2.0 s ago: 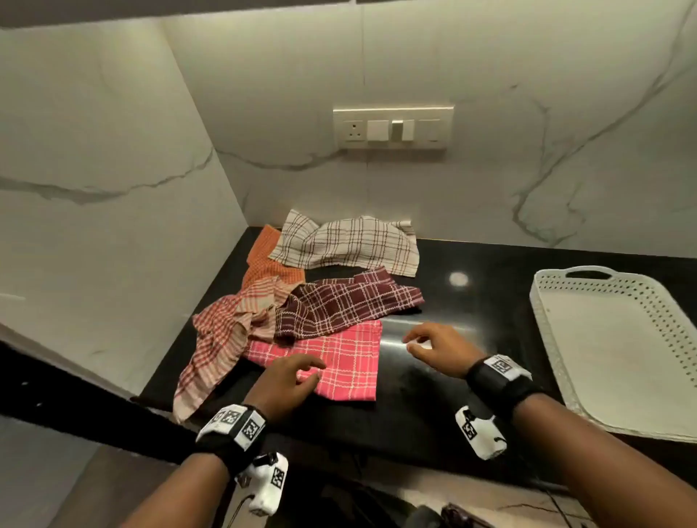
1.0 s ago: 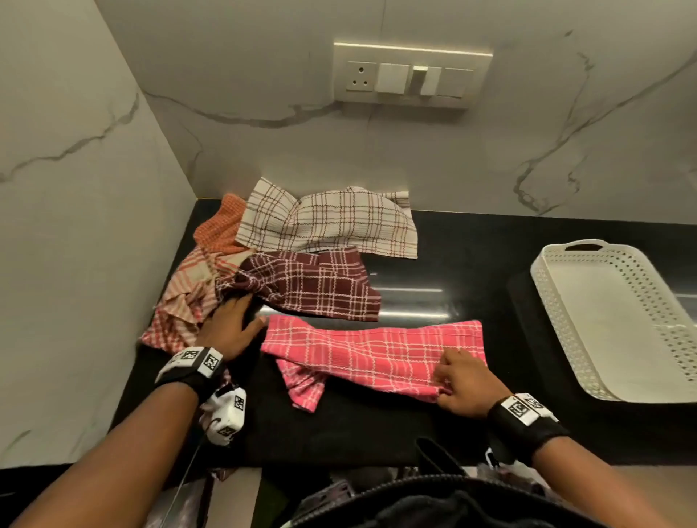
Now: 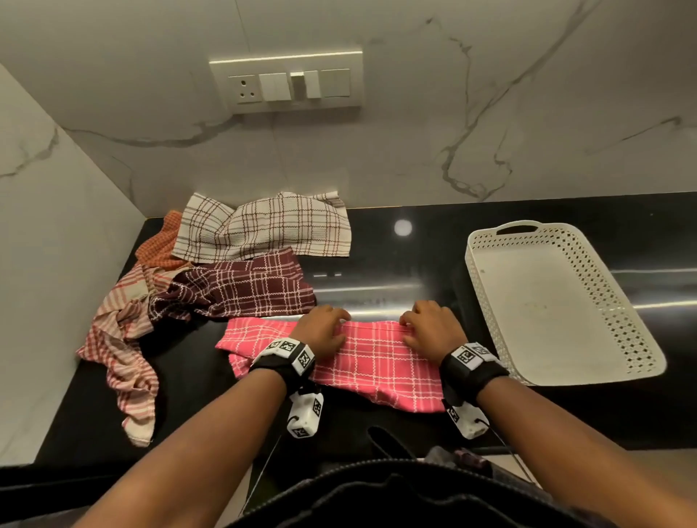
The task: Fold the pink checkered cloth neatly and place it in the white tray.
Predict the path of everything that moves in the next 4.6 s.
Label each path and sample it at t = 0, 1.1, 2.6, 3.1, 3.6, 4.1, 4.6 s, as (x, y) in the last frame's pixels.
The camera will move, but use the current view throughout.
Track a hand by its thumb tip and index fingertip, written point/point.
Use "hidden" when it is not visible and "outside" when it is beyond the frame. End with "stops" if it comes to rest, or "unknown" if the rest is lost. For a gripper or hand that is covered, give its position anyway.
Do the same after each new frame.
pink checkered cloth: (354, 359) (327, 325) (340, 298) (342, 315) (348, 309) (348, 314) (349, 323)
left hand: (341, 337)/(346, 319) (247, 288)/(241, 287) (240, 367)/(247, 365) (238, 387)/(258, 373) (317, 378)/(310, 342) (295, 384)/(278, 349) (289, 381)/(284, 348)
right hand: (403, 332)/(402, 320) (424, 283)/(432, 285) (447, 353)/(451, 354) (452, 364)/(447, 359) (341, 381)/(352, 346) (405, 379)/(428, 345) (399, 375)/(421, 343)

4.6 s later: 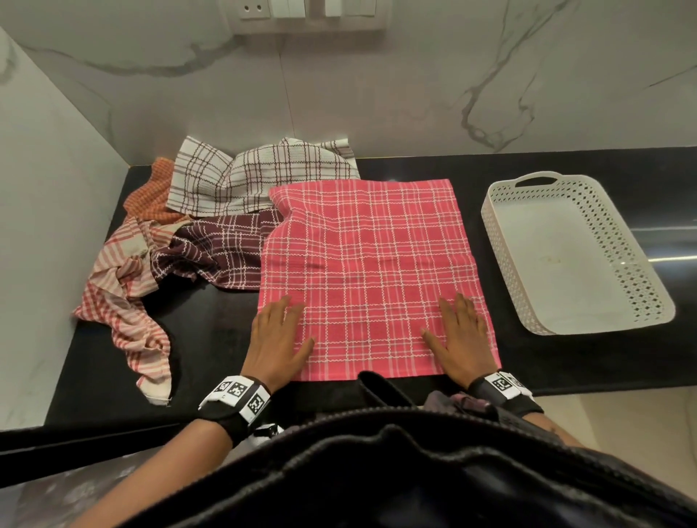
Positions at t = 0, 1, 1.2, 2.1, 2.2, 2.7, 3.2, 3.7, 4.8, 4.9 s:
left hand: (312, 338)/(301, 305) (314, 239)/(307, 207) (340, 250)/(333, 228) (337, 221)/(331, 197) (317, 214)/(304, 190) (356, 209)/(353, 185) (313, 205)/(297, 184) (342, 227)/(331, 203) (322, 239)/(311, 213) (315, 229)/(307, 205)
right hand: (423, 329)/(441, 298) (350, 255)/(360, 233) (348, 249)/(357, 223) (360, 225)/(365, 201) (396, 209)/(408, 187) (356, 206)/(359, 183) (411, 199)/(431, 179) (376, 229)/(386, 205) (428, 236)/(441, 213) (429, 229)/(440, 206)

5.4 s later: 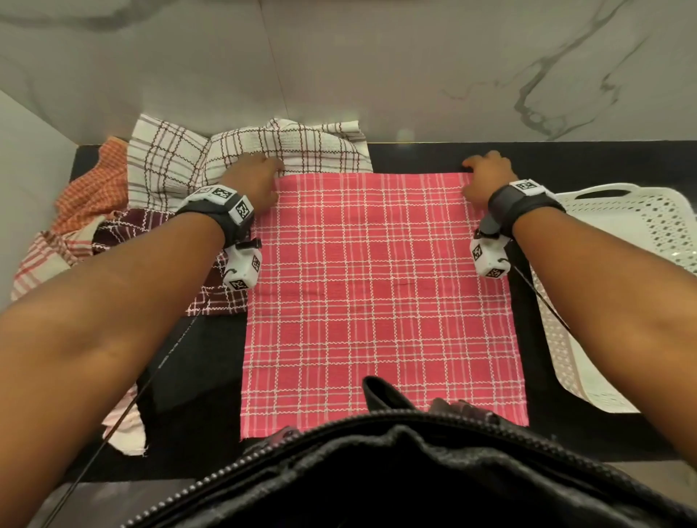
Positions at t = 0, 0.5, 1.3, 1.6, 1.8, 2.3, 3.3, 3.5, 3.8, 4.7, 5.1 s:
pink checkered cloth: (378, 296) (378, 296) (377, 322) (372, 271) (368, 238) (368, 250) (373, 265) stops
left hand: (272, 192)/(279, 169) (263, 178)/(258, 182) (264, 285)/(264, 282) (261, 231)/(263, 227) (257, 196)/(259, 192) (242, 226)/(238, 214) (255, 317)/(253, 309) (273, 301)/(270, 285) (342, 250)/(341, 213) (356, 249)/(350, 212) (329, 248)/(309, 209)
right hand: (470, 186)/(469, 163) (468, 190)/(484, 189) (497, 278)/(488, 283) (482, 217)/(479, 220) (472, 187)/(472, 193) (492, 226)/(491, 219) (492, 304)/(496, 282) (457, 281)/(459, 260) (344, 242)/(348, 208) (362, 244)/(373, 210) (396, 235)/(419, 201)

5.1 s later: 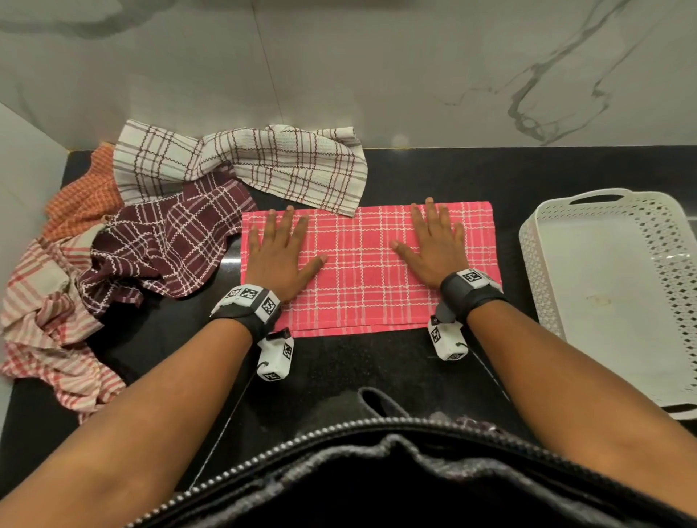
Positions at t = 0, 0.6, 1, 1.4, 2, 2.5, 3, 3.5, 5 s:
pink checkered cloth: (368, 269) (370, 265) (370, 264) (371, 263) (370, 265) (370, 266) (372, 263) (369, 310) (372, 336)
left hand: (325, 254)/(304, 215) (327, 253)/(305, 214) (325, 254)/(304, 214) (353, 251)/(344, 216) (337, 264)/(318, 221) (319, 273)/(296, 232) (321, 270)/(295, 230) (327, 322)/(298, 270) (302, 353)/(291, 306)
right hand: (392, 241)/(415, 206) (393, 242)/(414, 205) (394, 241)/(415, 204) (352, 246)/(357, 214) (388, 242)/(413, 209) (416, 242)/(441, 210) (396, 259)/(424, 219) (393, 309)/(419, 256) (420, 339)/(430, 301)

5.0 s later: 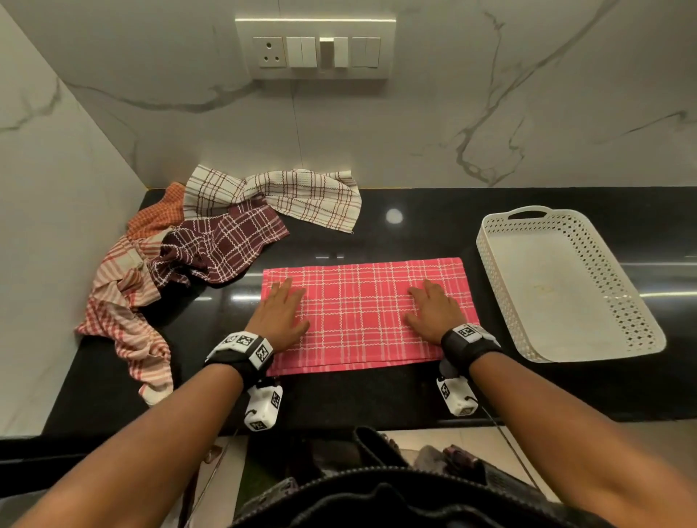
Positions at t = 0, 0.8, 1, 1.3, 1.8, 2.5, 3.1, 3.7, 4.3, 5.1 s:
pink checkered cloth: (366, 314) (368, 316) (366, 304) (365, 284) (371, 304) (367, 307) (366, 306) (366, 310) (359, 303) (345, 311)
left hand: (310, 323)/(303, 290) (279, 282)/(273, 276) (268, 267)/(268, 271) (274, 251)/(273, 254) (266, 313)/(265, 301) (290, 308)/(281, 282) (311, 314)/(303, 286) (306, 318)/(299, 287) (298, 316)/(286, 286) (436, 316)/(436, 289)
right hand: (404, 315)/(411, 290) (446, 273)/(450, 274) (445, 253)/(456, 265) (463, 244)/(455, 245) (475, 299)/(478, 287) (429, 296)/(433, 279) (387, 306)/(395, 278) (440, 301)/(459, 295) (449, 267)/(447, 280) (461, 305)/(454, 298)

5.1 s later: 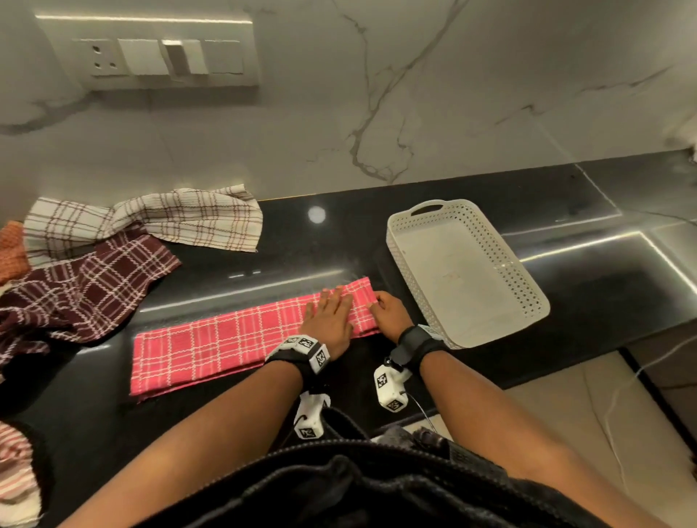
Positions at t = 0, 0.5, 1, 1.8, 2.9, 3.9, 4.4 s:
pink checkered cloth: (256, 337) (255, 336) (259, 336) (180, 360) (252, 350) stops
left hand: (351, 323)/(347, 294) (274, 341)/(269, 310) (193, 374)/(182, 338) (137, 328)/(160, 336) (194, 355)/(197, 347) (197, 360)/(186, 350) (242, 372)/(229, 337)
right hand: (373, 306)/(367, 299) (365, 306)/(358, 301) (368, 306)/(361, 300) (147, 353)/(140, 349) (295, 327)/(288, 321) (278, 327)/(274, 307) (259, 368)/(261, 329)

